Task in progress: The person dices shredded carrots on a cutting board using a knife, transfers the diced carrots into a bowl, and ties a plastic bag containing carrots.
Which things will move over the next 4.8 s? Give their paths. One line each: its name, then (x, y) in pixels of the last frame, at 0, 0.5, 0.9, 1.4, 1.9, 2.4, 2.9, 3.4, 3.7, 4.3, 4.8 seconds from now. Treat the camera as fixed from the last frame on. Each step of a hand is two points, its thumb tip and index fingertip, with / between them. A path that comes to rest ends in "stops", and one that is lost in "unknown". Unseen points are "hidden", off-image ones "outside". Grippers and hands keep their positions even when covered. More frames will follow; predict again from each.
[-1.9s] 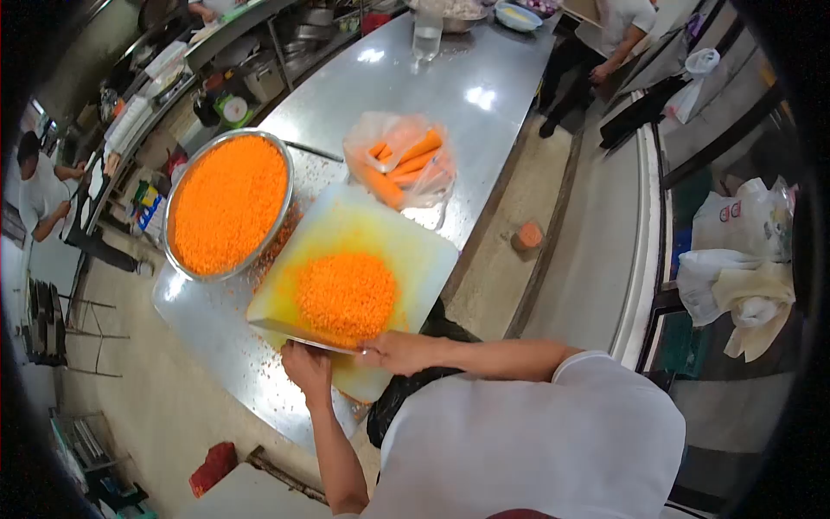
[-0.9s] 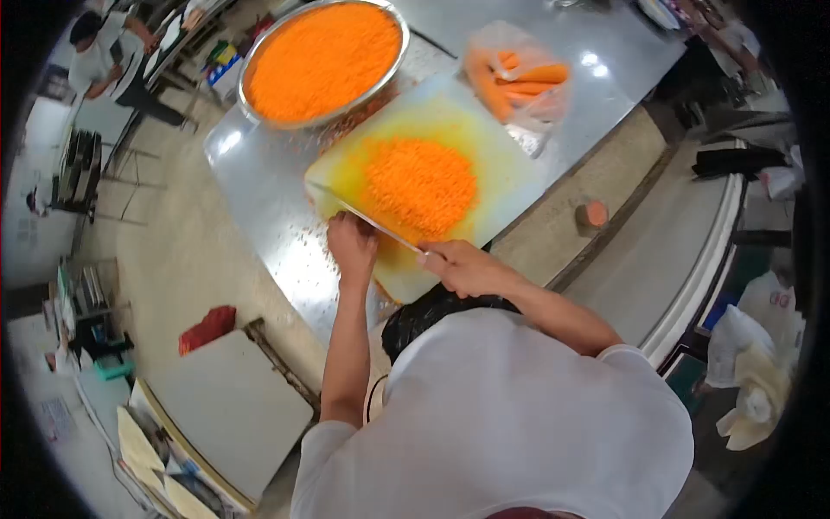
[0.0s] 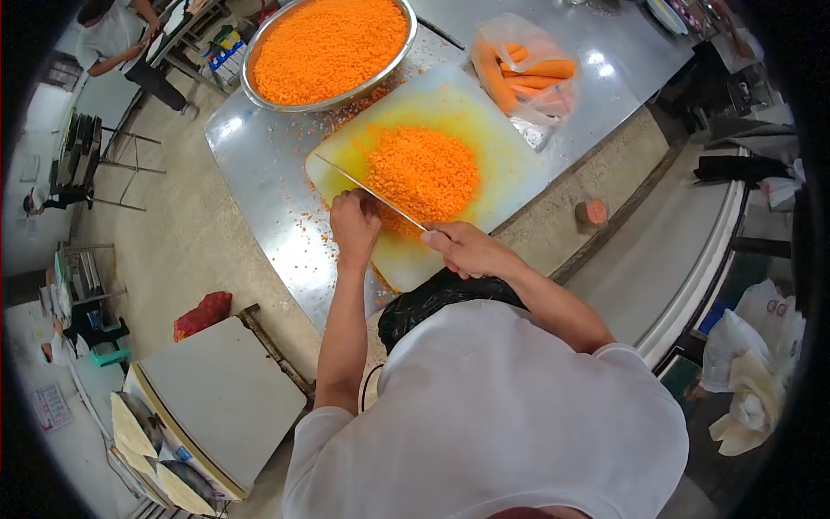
cleaver with wooden handle: (380, 199) (371, 205) (369, 216) (374, 203) (463, 144) (441, 148) (405, 174) (420, 192) (482, 145) (432, 177) (422, 189)
pile of diced carrots: (423, 173) (423, 173) (423, 173) (423, 173) (424, 179) (436, 186) (419, 185) (427, 180) (424, 174) (427, 181) (426, 182)
left hand: (367, 209)/(368, 200) (363, 217)/(364, 210) (360, 222)/(362, 215) (360, 214)/(361, 204) (393, 170)/(351, 151) (414, 177)/(407, 151) (361, 197)/(344, 181) (365, 202)/(343, 190) (477, 216)/(453, 179) (368, 201)/(346, 191) (370, 202)/(350, 190)
right hand: (427, 238)/(427, 230) (417, 243)/(418, 239) (411, 249)/(414, 246) (417, 238)/(420, 238) (505, 207)/(500, 193) (477, 190)/(480, 197) (446, 218)/(454, 235) (460, 235)/(457, 242) (532, 186)/(516, 182) (466, 205)/(468, 217) (457, 238)/(459, 246)

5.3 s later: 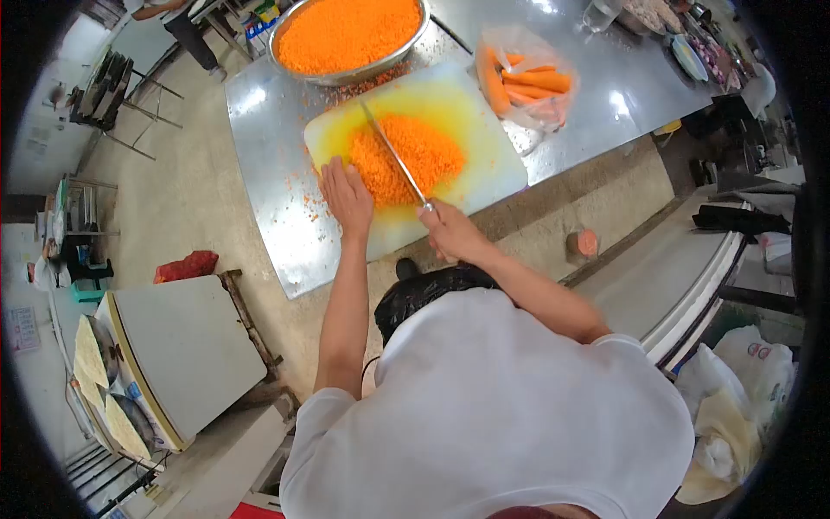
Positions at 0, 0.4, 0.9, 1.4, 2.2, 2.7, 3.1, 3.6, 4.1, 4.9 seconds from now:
cleaver with wooden handle: (398, 160) (464, 125) (466, 129) (457, 159) (504, 152) (458, 165) (421, 54) (496, 106) (450, 142) (436, 121)
pile of diced carrots: (405, 158) (424, 156) (420, 178) (417, 162) (420, 153) (417, 135) (421, 141) (411, 145) (413, 160) (411, 87)
left hand: (352, 166)/(337, 156) (403, 128)/(395, 113) (411, 134)/(388, 113) (350, 141)/(401, 116) (442, 189)/(424, 145) (447, 163)/(424, 133) (374, 15)/(347, 1) (382, 103)/(373, 91) (378, 133)/(371, 121) (415, 108)/(381, 88)
right hand: (417, 207)/(427, 224) (486, 179)/(483, 194) (490, 172)/(470, 188) (499, 213)/(480, 221) (522, 202)/(513, 204) (454, 225)/(447, 226) (423, 74)/(417, 90) (524, 175)/(521, 152) (480, 192)/(480, 180) (435, 175)/(425, 186)

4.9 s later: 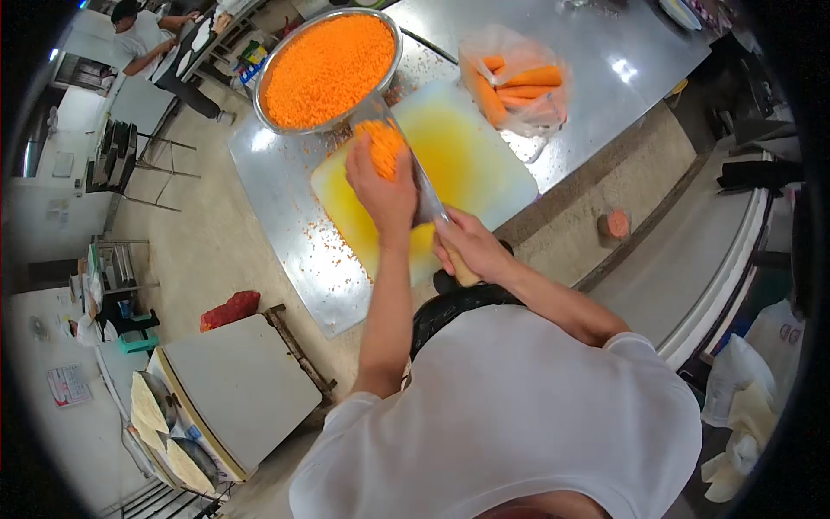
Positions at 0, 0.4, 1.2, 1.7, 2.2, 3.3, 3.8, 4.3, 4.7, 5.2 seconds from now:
cleaver with wooden handle: (418, 175) (431, 147) (406, 142) (456, 198) (397, 181) (433, 175) stops
clear plastic bag of carrots: (515, 82) (515, 82) (515, 82) (515, 82) (515, 82) (518, 75) (555, 53) (633, 22) (627, 34) (628, 62)
pile of diced carrots: (383, 149) (330, 72) hidden hidden hidden hidden hidden hidden hidden hidden
left hand: (403, 151)/(366, 137) (319, 62)/(292, 60) (396, 190)/(375, 169) (420, 205)/(379, 183) (312, 64)/(299, 61) (468, 68)/(454, 48) outside outside (600, 7)/(607, 17) (632, 32)/(628, 28)
right hand: (433, 220)/(427, 230) (472, 208)/(465, 202) (461, 181)/(447, 162) (483, 251)/(478, 248) (443, 249)/(438, 228) (546, 134)/(541, 105) (635, 59)/(627, 68) (663, 16)/(662, 29) (673, 44)/(672, 46) (608, 31)/(611, 37)

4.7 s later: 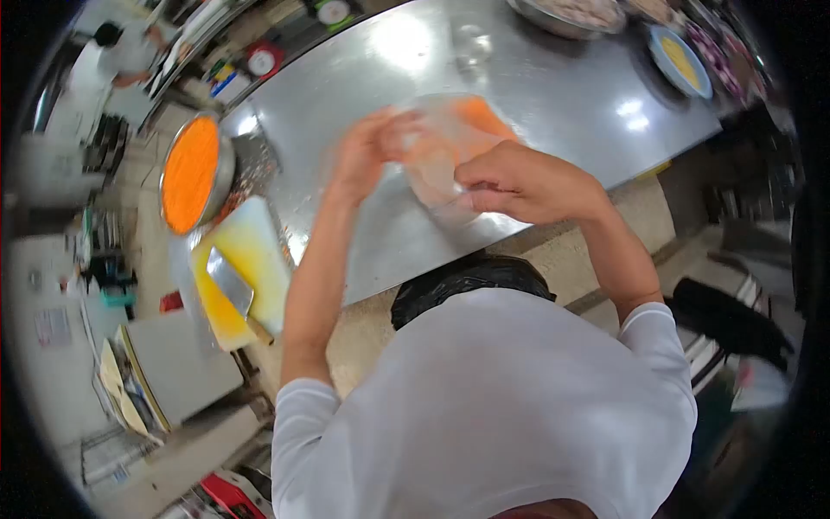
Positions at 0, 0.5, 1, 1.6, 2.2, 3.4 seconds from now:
clear plastic bag of carrots: (456, 143) (476, 175) (464, 159) (464, 151) (462, 164) (439, 182)
left hand: (384, 116)/(409, 123) (440, 151)/(436, 142) (444, 125)/(443, 134) (473, 147)/(473, 141) (465, 171)/(466, 158) (320, 232)/(315, 228)
right hand: (471, 198)/(485, 191) (438, 134)/(446, 140) (478, 150)/(483, 156) (496, 148)/(492, 170) (484, 137)/(489, 146) (451, 177)/(449, 163)

